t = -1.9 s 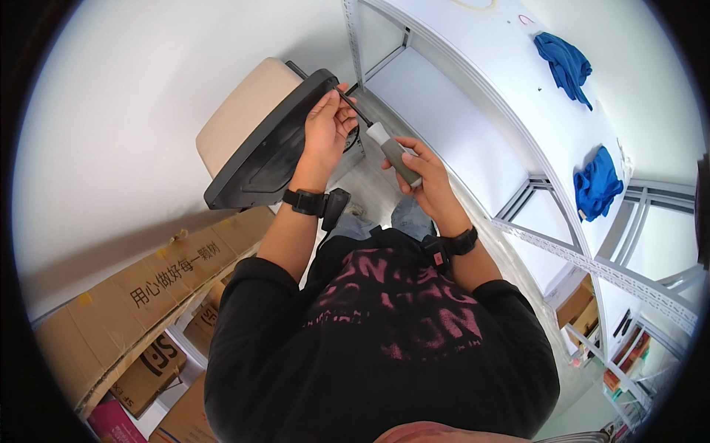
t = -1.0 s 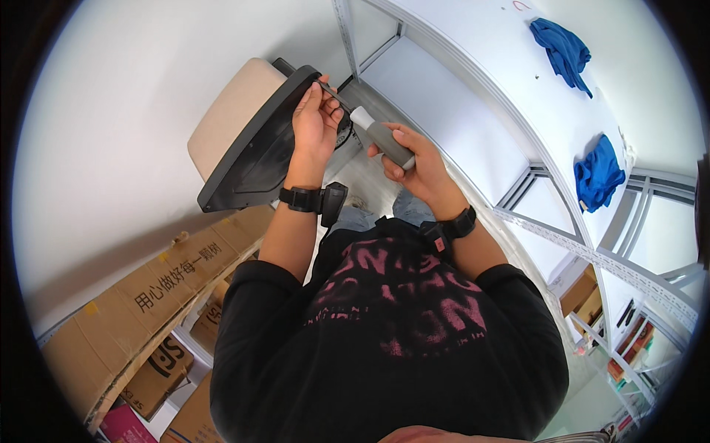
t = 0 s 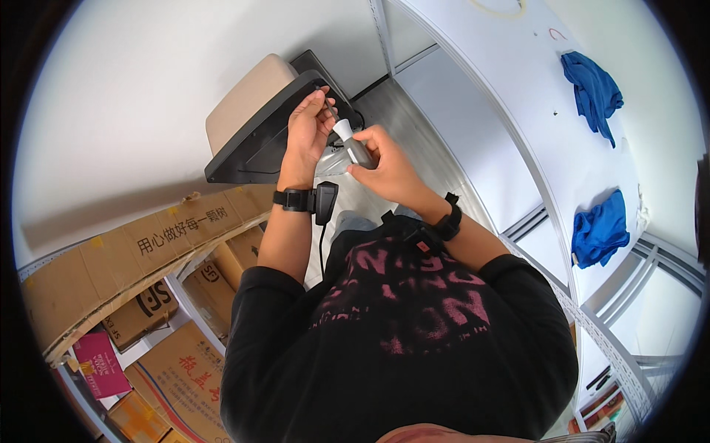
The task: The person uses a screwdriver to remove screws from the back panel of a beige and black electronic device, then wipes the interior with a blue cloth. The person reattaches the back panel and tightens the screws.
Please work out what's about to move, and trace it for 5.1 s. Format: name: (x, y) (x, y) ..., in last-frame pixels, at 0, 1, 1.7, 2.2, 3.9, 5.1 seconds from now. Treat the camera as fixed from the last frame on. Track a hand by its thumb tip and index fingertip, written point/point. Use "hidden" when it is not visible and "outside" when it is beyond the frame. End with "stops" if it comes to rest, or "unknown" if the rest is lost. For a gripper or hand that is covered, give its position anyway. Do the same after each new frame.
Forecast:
gray-handled screwdriver: (347, 136) (355, 143) (362, 141) (361, 141) (375, 153) (566, 212)
left hand: (319, 91)/(327, 89) (333, 90)/(341, 90) (335, 91)/(345, 87) (333, 88)/(345, 86) (328, 90)/(346, 87) (559, 137)/(559, 134)
right hand: (351, 169)/(357, 142) (362, 158)/(359, 142) (370, 158)/(374, 142) (374, 158)/(373, 140) (385, 176)/(386, 155) (571, 225)/(566, 218)

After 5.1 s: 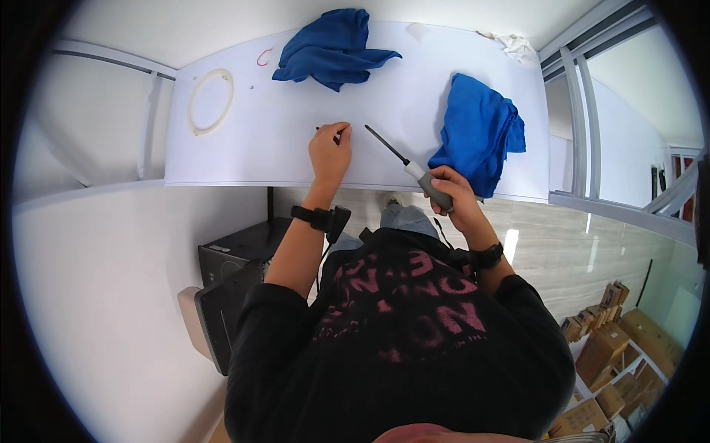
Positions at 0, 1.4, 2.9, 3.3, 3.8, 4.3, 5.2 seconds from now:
gray-handled screwdriver: (419, 175) (275, 357) (260, 372) (258, 375) (259, 371) stops
left hand: (348, 129)/(347, 125) (240, 354)/(243, 343) (230, 358)/(229, 350) stops
right hand: (436, 179)/(428, 177) (280, 359)/(277, 350) (267, 377)/(261, 366) (264, 380)/(258, 369) (266, 379)/(262, 365) (266, 377)/(261, 364) (272, 377)/(263, 364)

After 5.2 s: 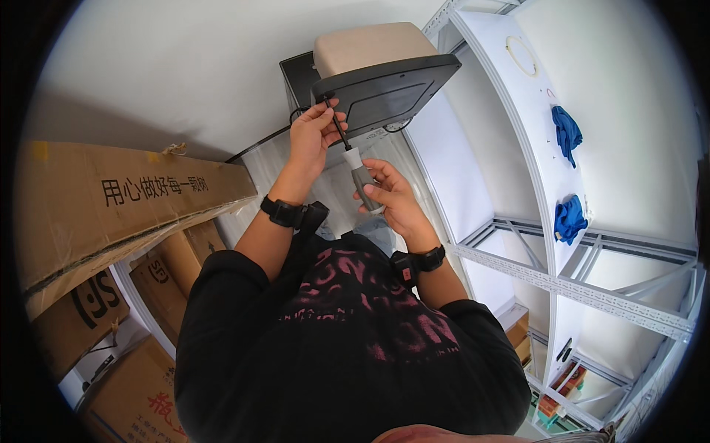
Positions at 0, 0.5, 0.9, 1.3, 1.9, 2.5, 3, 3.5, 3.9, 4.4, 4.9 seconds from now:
gray-handled screwdriver: (357, 168) (381, 179) (456, 191) (518, 187) (534, 185) (513, 159) (445, 158) (436, 140) (437, 138) stops
left hand: (328, 109)/(337, 102) (334, 111)/(351, 112) (447, 122)/(448, 128) (525, 125)/(523, 129) (534, 132)/(536, 130) (493, 117)/(487, 118) (417, 117)/(422, 118) (413, 100)/(416, 99) (412, 97)/(414, 96) (419, 100)/(419, 100) (420, 100)/(418, 101)
right hand: (366, 186)/(363, 163) (396, 193)/(386, 175) (468, 202)/(457, 190) (524, 195)/(518, 188) (538, 192)/(533, 187) (520, 166)/(513, 159) (457, 169)/(447, 162) (448, 151)/(439, 148) (450, 147)/(438, 146) (444, 149)/(447, 140) (448, 148)/(447, 141)

